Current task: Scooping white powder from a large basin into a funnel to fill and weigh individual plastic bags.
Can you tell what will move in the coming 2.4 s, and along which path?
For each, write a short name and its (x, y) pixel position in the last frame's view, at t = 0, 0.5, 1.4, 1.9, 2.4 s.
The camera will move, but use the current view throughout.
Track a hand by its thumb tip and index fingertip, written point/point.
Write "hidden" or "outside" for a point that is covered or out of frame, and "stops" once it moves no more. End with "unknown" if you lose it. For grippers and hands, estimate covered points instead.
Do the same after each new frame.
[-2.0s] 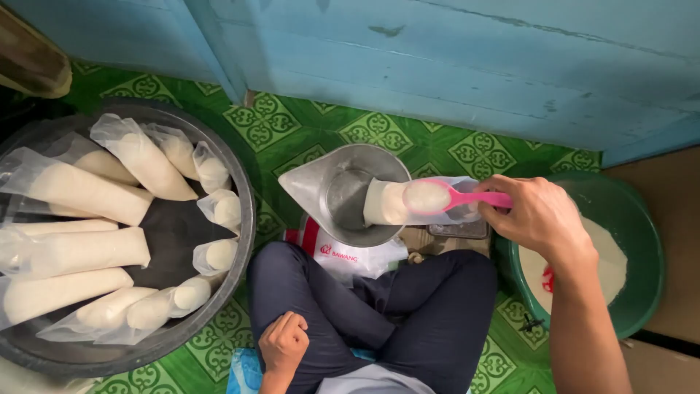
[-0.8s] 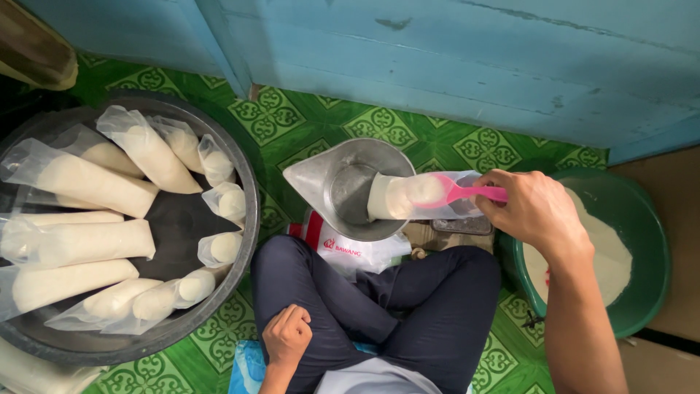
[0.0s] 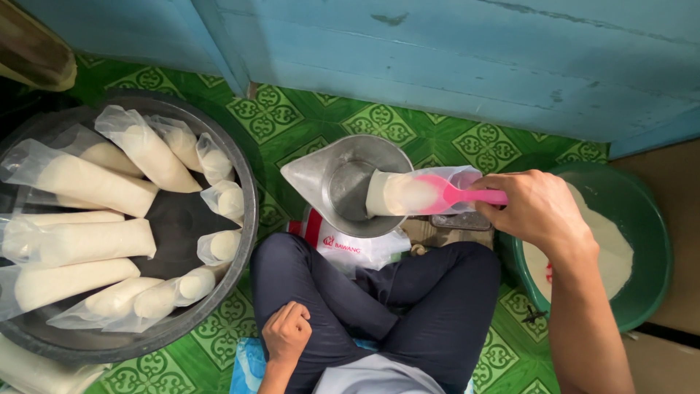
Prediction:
pink plastic spoon: (454, 195) (462, 194) (450, 194) (527, 207) (594, 256)
right hand: (482, 203)/(474, 186) (489, 203)/(485, 186) (475, 205)/(468, 190) (557, 223)/(554, 215) (602, 277)/(610, 272)

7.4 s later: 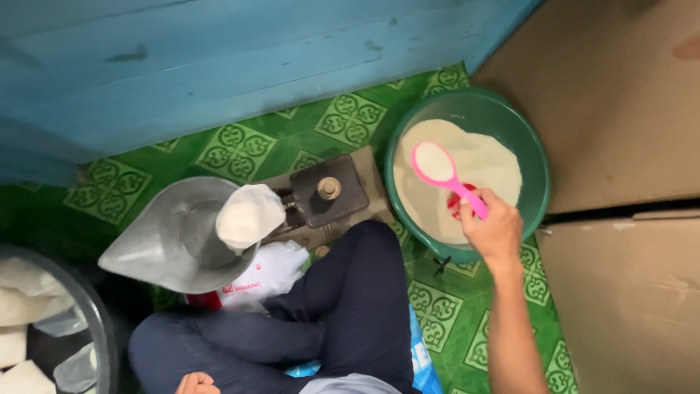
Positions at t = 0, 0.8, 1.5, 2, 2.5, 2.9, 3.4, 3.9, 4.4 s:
pink plastic spoon: (452, 183) (298, 208) (241, 216) (234, 220) (229, 221) (231, 227) (225, 222) (235, 218) (236, 223)
right hand: (467, 199)/(463, 197) (328, 214)/(332, 210) (258, 220)/(266, 193) (251, 221)/(254, 199) (247, 220)/(245, 198) (248, 226)/(246, 203) (242, 222)/(239, 200) (255, 224)/(274, 212) (257, 231)/(254, 214)

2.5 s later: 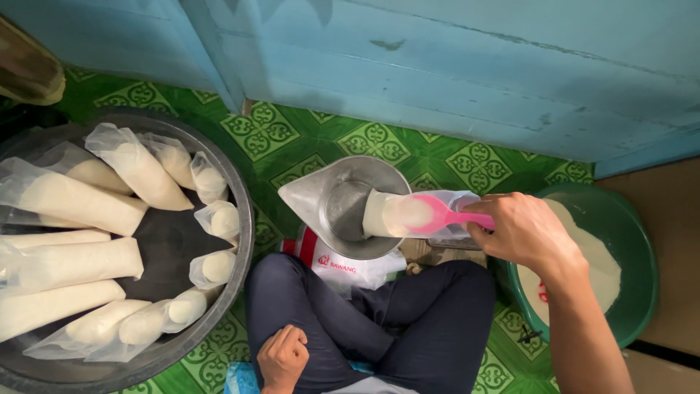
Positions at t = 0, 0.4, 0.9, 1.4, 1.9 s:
pink plastic spoon: (446, 217) (444, 222) (444, 216) (451, 216) (476, 224)
right hand: (475, 225)/(467, 204) (471, 230)/(464, 209) (472, 224)/(463, 204) (472, 230)/(494, 228) (503, 240)/(489, 223)

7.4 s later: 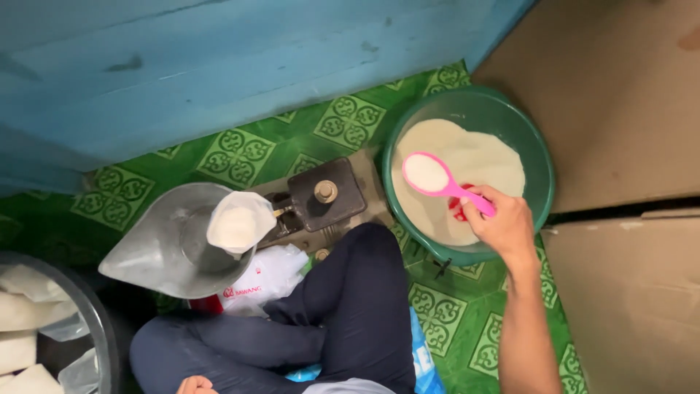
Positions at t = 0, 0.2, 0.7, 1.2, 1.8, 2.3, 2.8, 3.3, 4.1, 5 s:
pink plastic spoon: (450, 188) (430, 181) (308, 207) (251, 214) (224, 223) (221, 225) (223, 227) stops
left hand: (202, 388)/(209, 393) outside outside outside outside stops
right hand: (466, 201)/(461, 193) (451, 195)/(451, 191) (329, 208)/(338, 200) (270, 212)/(269, 201) (240, 221)/(244, 201) (238, 224)/(243, 203) (240, 225)/(243, 205) (246, 222)/(250, 202) (240, 219)/(248, 211) (241, 209)/(260, 204)

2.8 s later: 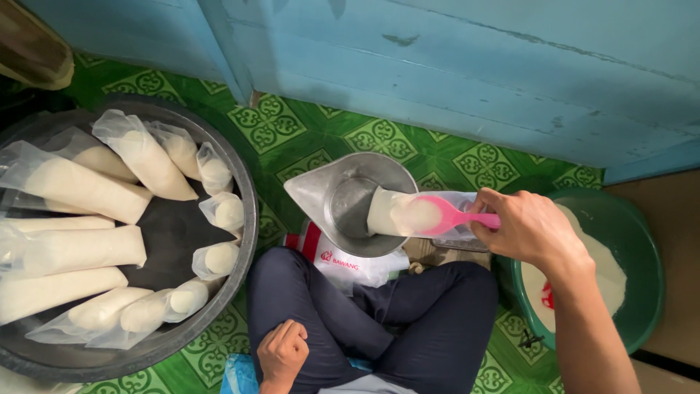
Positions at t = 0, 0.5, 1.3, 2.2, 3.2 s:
pink plastic spoon: (453, 217) (460, 217) (466, 219) (458, 219) (520, 230)
right hand: (481, 225)/(481, 209) (490, 225)/(491, 210) (494, 222)/(493, 217) (491, 213)/(506, 217) (552, 244)/(552, 246)

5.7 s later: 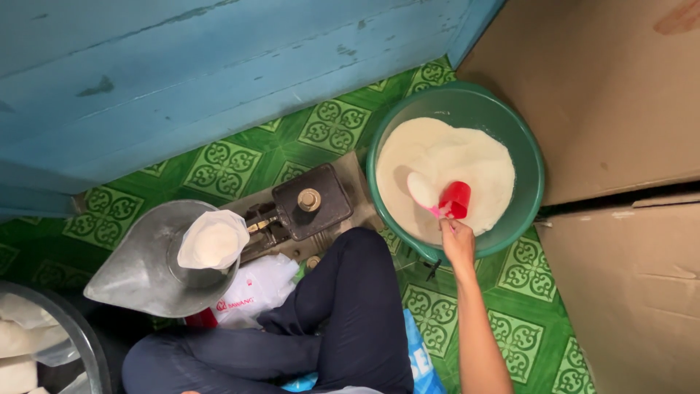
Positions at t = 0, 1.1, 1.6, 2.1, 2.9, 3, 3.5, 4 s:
pink plastic spoon: (431, 204) (433, 202) (433, 203) (420, 192) (258, 236) (237, 240) (200, 246) (195, 251)
right hand: (443, 221)/(437, 228) (440, 218)/(442, 221) (441, 218)/(441, 223) (437, 204)/(436, 208) (277, 235)/(295, 232) (255, 239)/(277, 238) (211, 245)/(233, 237) (200, 250)/(220, 226)

